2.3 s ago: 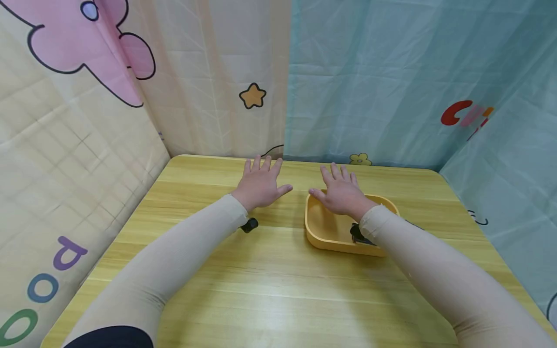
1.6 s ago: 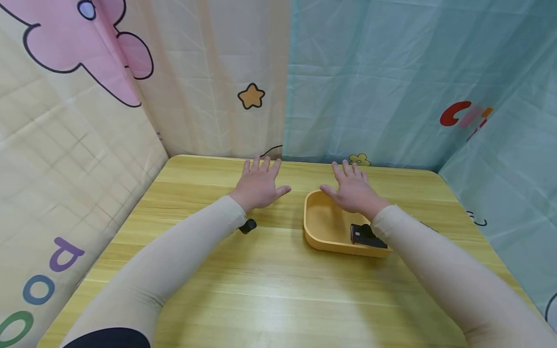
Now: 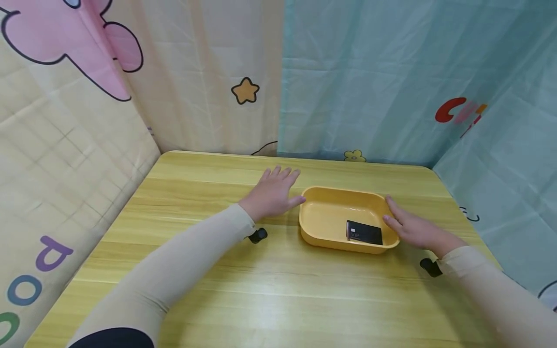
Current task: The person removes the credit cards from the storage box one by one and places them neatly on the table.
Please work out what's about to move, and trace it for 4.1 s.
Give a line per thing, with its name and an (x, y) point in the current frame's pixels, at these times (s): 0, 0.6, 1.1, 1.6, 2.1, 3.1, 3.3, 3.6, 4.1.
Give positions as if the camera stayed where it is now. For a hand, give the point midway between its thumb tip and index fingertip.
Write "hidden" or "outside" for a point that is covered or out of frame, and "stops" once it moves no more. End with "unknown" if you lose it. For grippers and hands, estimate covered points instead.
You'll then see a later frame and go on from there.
left hand: (302, 185) (336, 196) (350, 205) (353, 204) (357, 223) (356, 232) stops

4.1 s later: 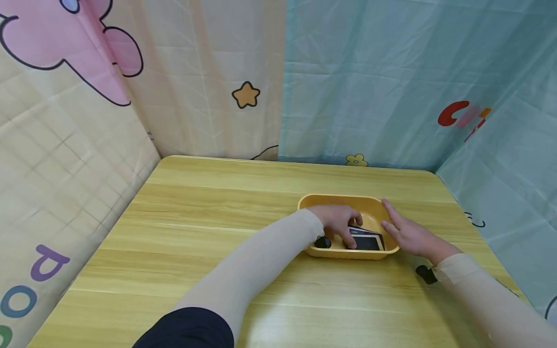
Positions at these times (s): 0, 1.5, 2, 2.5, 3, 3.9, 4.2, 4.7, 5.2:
plain black credit card: (366, 230) (366, 233) (366, 228) (365, 227) (366, 225) (354, 205) (344, 199) (326, 193) (304, 187)
left hand: (358, 238) (359, 231) (358, 223) (360, 224) (361, 222) (347, 202) (336, 197) (319, 191) (296, 185)

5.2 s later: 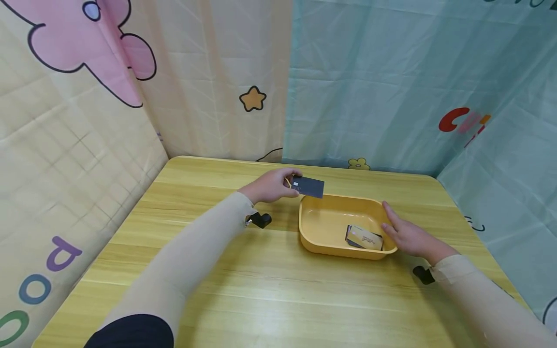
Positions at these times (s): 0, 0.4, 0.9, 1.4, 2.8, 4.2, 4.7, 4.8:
plain black credit card: (307, 187) (289, 186) (277, 194) (275, 202) (277, 206) stops
left hand: (300, 186) (281, 186) (269, 193) (268, 201) (270, 207) (272, 200) (314, 188) (326, 193)

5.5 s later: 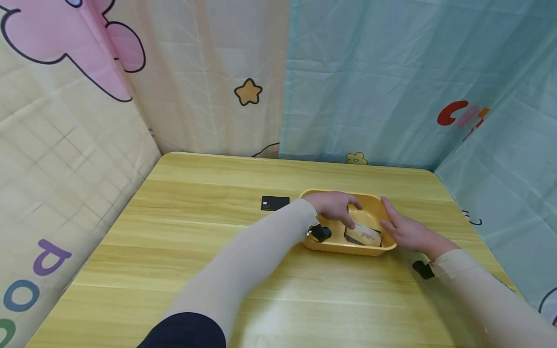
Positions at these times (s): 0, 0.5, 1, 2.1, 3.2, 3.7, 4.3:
left hand: (359, 218) (356, 227) (355, 231) (352, 228) stops

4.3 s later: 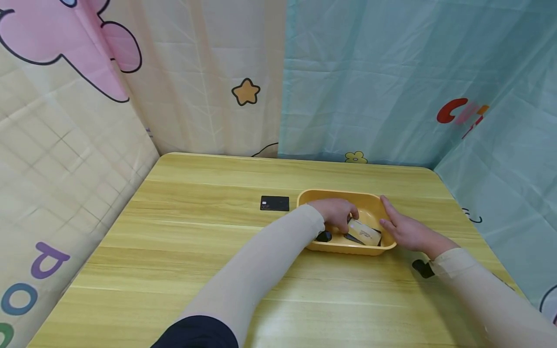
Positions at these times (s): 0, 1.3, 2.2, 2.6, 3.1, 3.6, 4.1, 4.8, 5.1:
gold VIP credit card: (364, 232) (364, 214) (323, 185) (294, 184) (269, 187) (247, 192) (243, 200) stops
left hand: (352, 227) (354, 208) (311, 184) (283, 183) (258, 186) (236, 192) (231, 198) (234, 202) (234, 202)

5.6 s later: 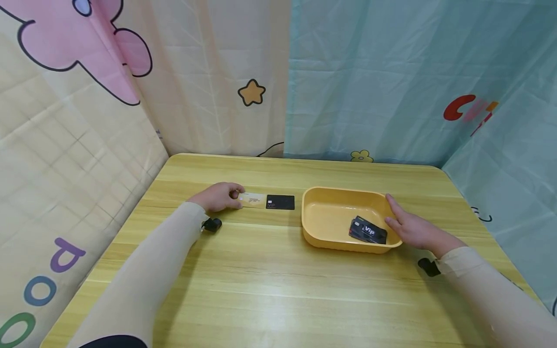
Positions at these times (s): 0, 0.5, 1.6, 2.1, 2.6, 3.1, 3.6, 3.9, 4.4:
left hand: (241, 200) (241, 201) (242, 201) (242, 201) (242, 201) (242, 201) (251, 186) (278, 183) (325, 189)

